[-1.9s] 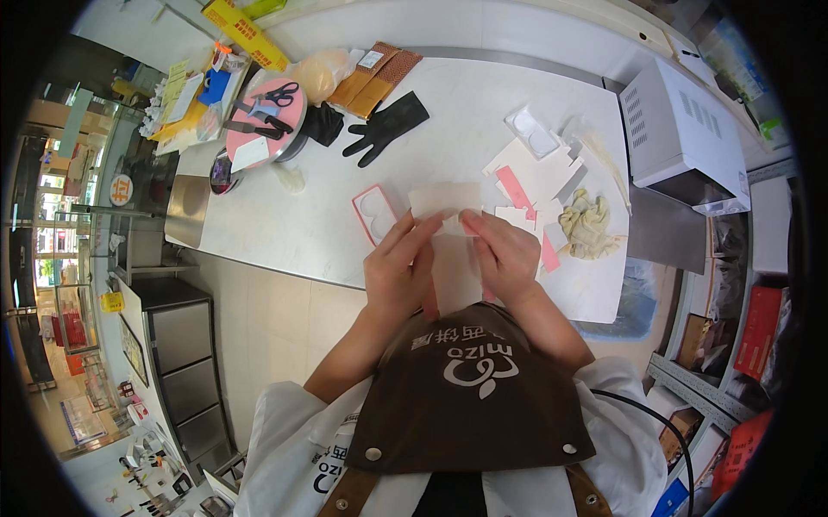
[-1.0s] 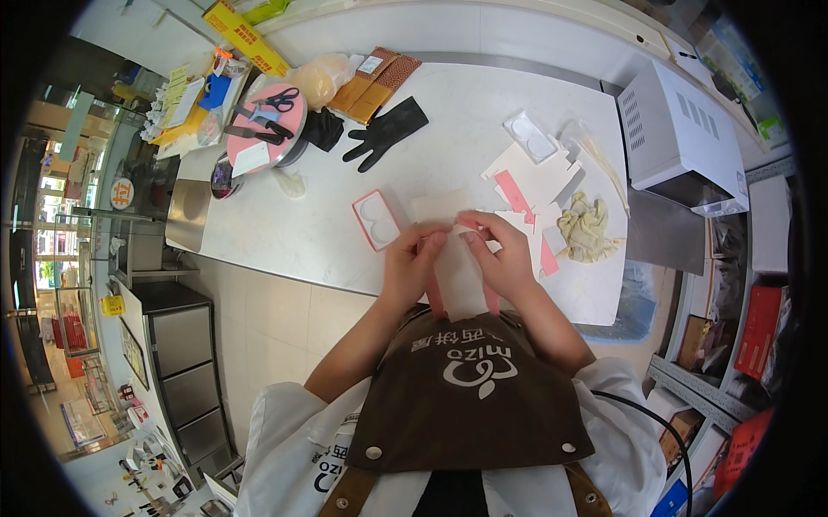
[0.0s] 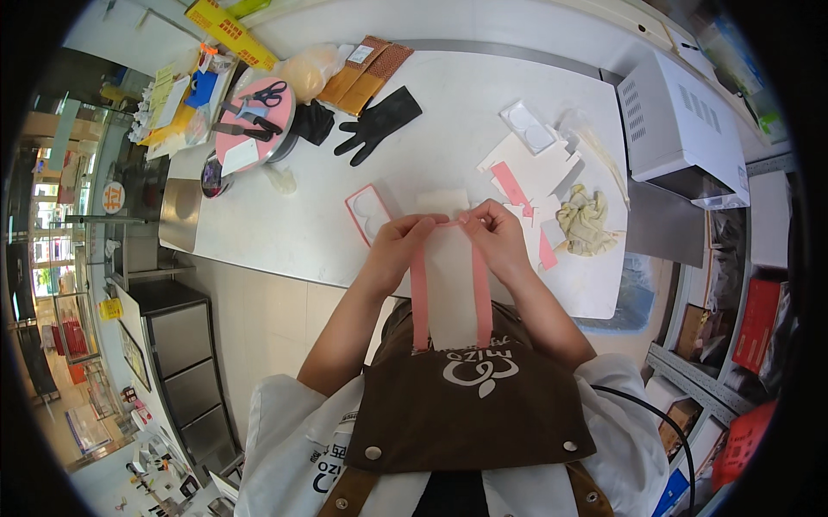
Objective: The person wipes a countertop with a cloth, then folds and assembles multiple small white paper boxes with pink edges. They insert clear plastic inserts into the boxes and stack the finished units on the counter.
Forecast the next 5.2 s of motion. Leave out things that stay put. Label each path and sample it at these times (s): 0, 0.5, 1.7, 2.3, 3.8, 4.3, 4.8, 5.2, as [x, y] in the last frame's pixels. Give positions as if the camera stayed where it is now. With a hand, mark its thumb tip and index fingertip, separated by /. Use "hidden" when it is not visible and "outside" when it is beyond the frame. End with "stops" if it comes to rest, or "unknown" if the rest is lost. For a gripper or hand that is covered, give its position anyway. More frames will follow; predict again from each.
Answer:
white paper box with pink edges: [450, 275] [451, 275] [451, 277] [445, 269] [437, 254] [430, 250] [415, 210] [412, 222]
left hand: [431, 220]/[442, 219] [430, 219]/[436, 207] [437, 210]/[439, 204] [436, 202]/[433, 198] [436, 173]/[462, 186] [428, 168]/[456, 177] [397, 165]/[399, 144] [383, 184]/[393, 154]
right hand: [461, 215]/[464, 223] [459, 211]/[453, 205] [469, 215]/[462, 214] [472, 206]/[468, 198] [458, 199]/[460, 190] [458, 194]/[453, 180] [424, 229]/[421, 231] [421, 239]/[424, 236]

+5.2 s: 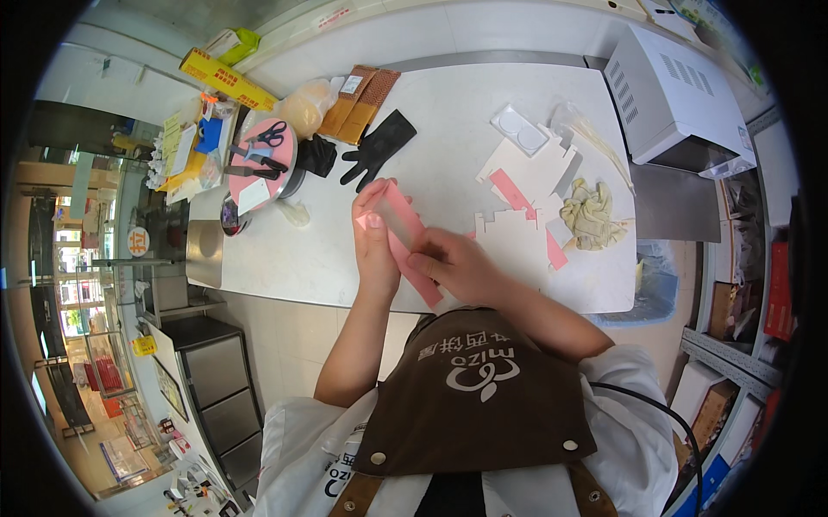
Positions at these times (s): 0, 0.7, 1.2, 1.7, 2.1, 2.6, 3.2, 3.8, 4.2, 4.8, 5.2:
white paper box with pink edges: [404, 242] [412, 251] [425, 249] [422, 256] [438, 274] [445, 275] [446, 286] [449, 290] stops
left hand: [368, 211]/[380, 181] [385, 226]/[382, 193] [443, 267]/[425, 215] [414, 267]/[391, 228] [419, 289]/[402, 245] [423, 267]/[420, 239] [419, 256]/[424, 243] [427, 259]/[431, 245] [433, 263]/[435, 257] [436, 263]/[436, 251] [435, 261]/[435, 247]
right hand: [414, 256]/[419, 253] [435, 244]/[438, 231] [426, 234]/[421, 245] [446, 309]/[446, 307] [453, 330]/[454, 327] [469, 302]/[460, 291] [458, 258]/[443, 233] [462, 260]/[453, 245] [460, 259]/[459, 255] [465, 253]/[462, 251] [466, 250]/[464, 247]

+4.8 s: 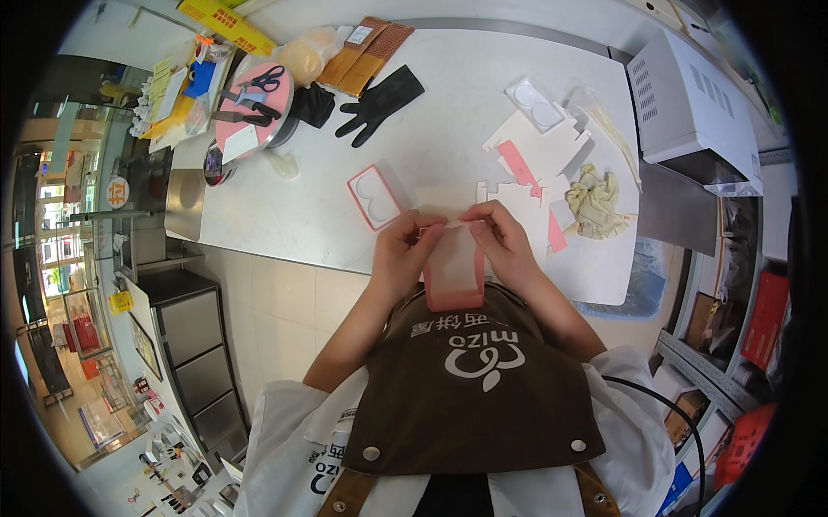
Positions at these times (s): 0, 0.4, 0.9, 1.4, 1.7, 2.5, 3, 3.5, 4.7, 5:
white paper box with pink edges: [453, 261] [454, 260] [459, 263] [457, 260] [461, 260] [445, 247] [444, 253] [436, 255] [452, 247] [447, 267]
left hand: [436, 230]/[437, 218] [436, 228]/[437, 213] [439, 236]/[443, 224] [446, 229]/[447, 215] [453, 220]/[455, 214] [432, 200]/[445, 204] [436, 200]/[446, 213] [411, 206]/[420, 216] [392, 228]/[412, 229] [455, 218]/[465, 208]
right hand: [470, 224]/[467, 220] [473, 220]/[470, 217] [468, 234]/[469, 218] [472, 231]/[470, 217] [475, 225]/[478, 219] [463, 213]/[466, 214] [461, 219]/[462, 219] [446, 217]/[447, 203] [483, 228]/[474, 226] [468, 233]/[462, 223]

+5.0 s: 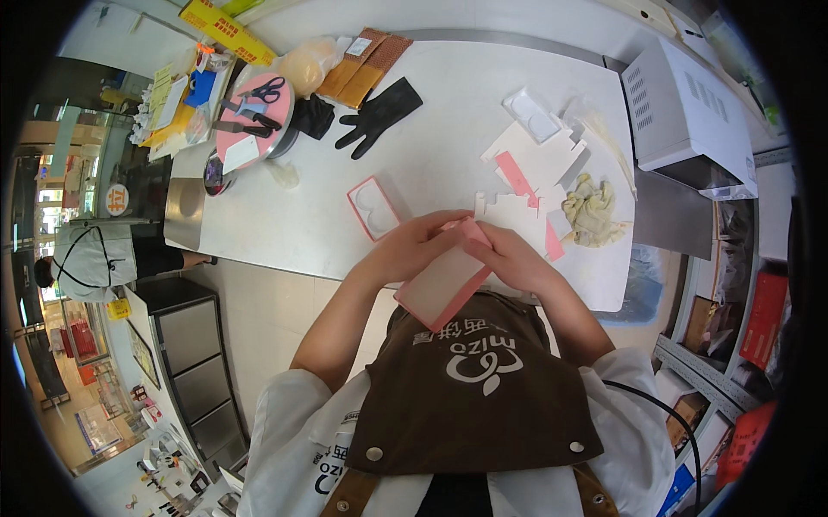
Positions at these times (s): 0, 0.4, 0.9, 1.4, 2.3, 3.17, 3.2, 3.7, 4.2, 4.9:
white paper box with pink edges: [446, 278] [460, 269] [455, 266] [474, 265] [436, 254] [436, 255] [435, 255] [420, 257] [431, 272] [444, 275]
stack of clear plastic inserts: [532, 114] [532, 114] [532, 114] [532, 114] [520, 117] [478, 164] [476, 172] [421, 200] stops
single clear plastic insert: hidden hidden hidden hidden hidden hidden hidden [440, 197] [445, 238] [444, 261]
left hand: [454, 229]/[463, 219] [467, 219]/[466, 217] [454, 222]/[459, 213] [458, 222]/[457, 220] [415, 230]/[413, 232] [417, 227]/[414, 225] [416, 225]/[414, 222] [392, 229]/[389, 228] [402, 231]/[399, 224] [418, 236]/[420, 231]
right hand: [467, 244]/[461, 234] [468, 237]/[472, 227] [473, 228]/[478, 227] [473, 225]/[479, 226] [520, 134]/[530, 140] [482, 165]/[487, 168] [476, 171]/[481, 174] [459, 202]/[458, 205] [461, 221]/[456, 216] [441, 236]/[429, 216]

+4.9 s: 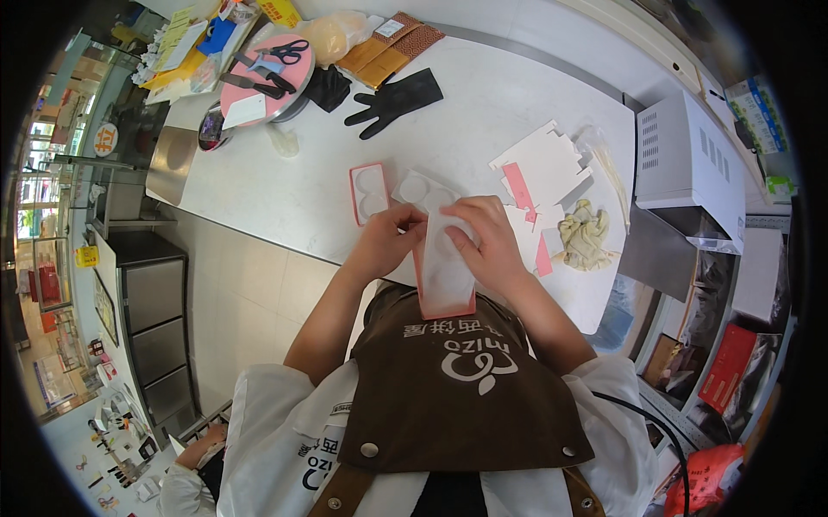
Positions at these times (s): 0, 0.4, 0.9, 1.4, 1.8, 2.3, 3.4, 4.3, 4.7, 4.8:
white paper box with pink edges: [445, 273] [450, 276] [451, 278] [462, 281] [466, 282] [474, 251] [454, 223] [494, 213] [460, 231] [454, 234]
single clear plastic insert: [448, 258] [452, 274] [452, 278] [463, 287] [466, 284] [473, 252] [454, 223] [494, 213] [458, 231] [453, 234]
left hand: [423, 228]/[425, 224] [433, 223]/[439, 226] [435, 230]/[436, 231] [438, 243]/[440, 232] [432, 228]/[435, 221] [436, 214]/[434, 210] [392, 184]/[402, 173] [459, 239]/[431, 171] [429, 271]/[423, 198] [427, 273]/[420, 200]
right hand: [451, 233]/[445, 211] [456, 241]/[453, 225] [458, 242]/[449, 228] [448, 242]/[449, 229] [455, 236]/[449, 220] [462, 253]/[460, 232] [591, 222]/[572, 202] [515, 211]/[519, 177] [476, 256]/[484, 192] [473, 273]/[471, 202]

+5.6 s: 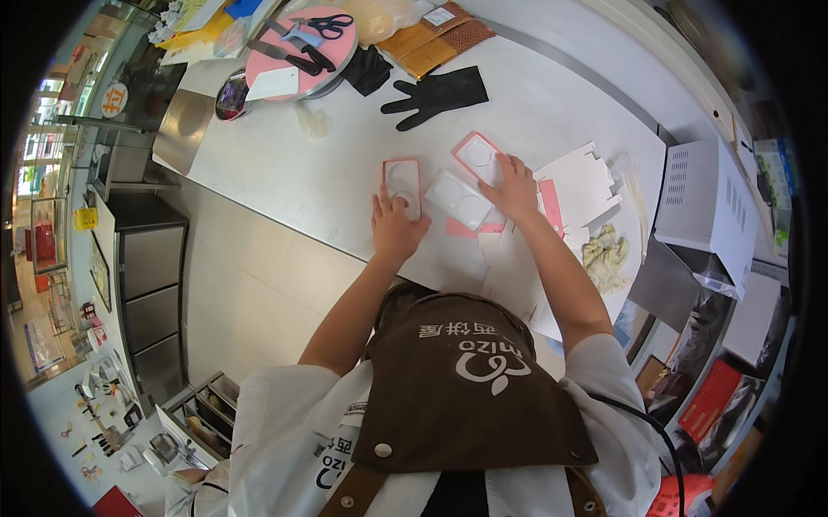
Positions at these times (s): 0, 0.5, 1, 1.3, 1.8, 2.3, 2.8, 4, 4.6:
white paper box with pink edges: [402, 187] [397, 172] [460, 157] stops
stack of clear plastic inserts: [458, 199] [452, 189] [522, 210] [490, 212] [431, 231] [432, 253] [435, 257] [382, 197] [382, 197]
single clear plastic insert: [481, 160] [499, 160] stops
flat white die-cut box blank: [515, 268] [515, 268] [515, 268] [515, 268] [515, 268] [515, 268] [515, 268] [515, 268] [536, 275]
left hand: [418, 219]/[401, 203] [413, 204]/[392, 177] [478, 190]/[457, 155] [480, 202]/[468, 172] [439, 233]/[417, 178] [441, 279]/[411, 188] [437, 283]/[418, 196] [482, 263]/[477, 258] [489, 261]/[490, 267]
right hand: [487, 186]/[500, 154] [458, 220]/[459, 183] [512, 233]/[526, 205] [490, 228]/[496, 202] [446, 262]/[445, 256] [438, 298]/[443, 292] [438, 298]/[440, 295] [541, 278]/[551, 272] [542, 278]/[541, 276]

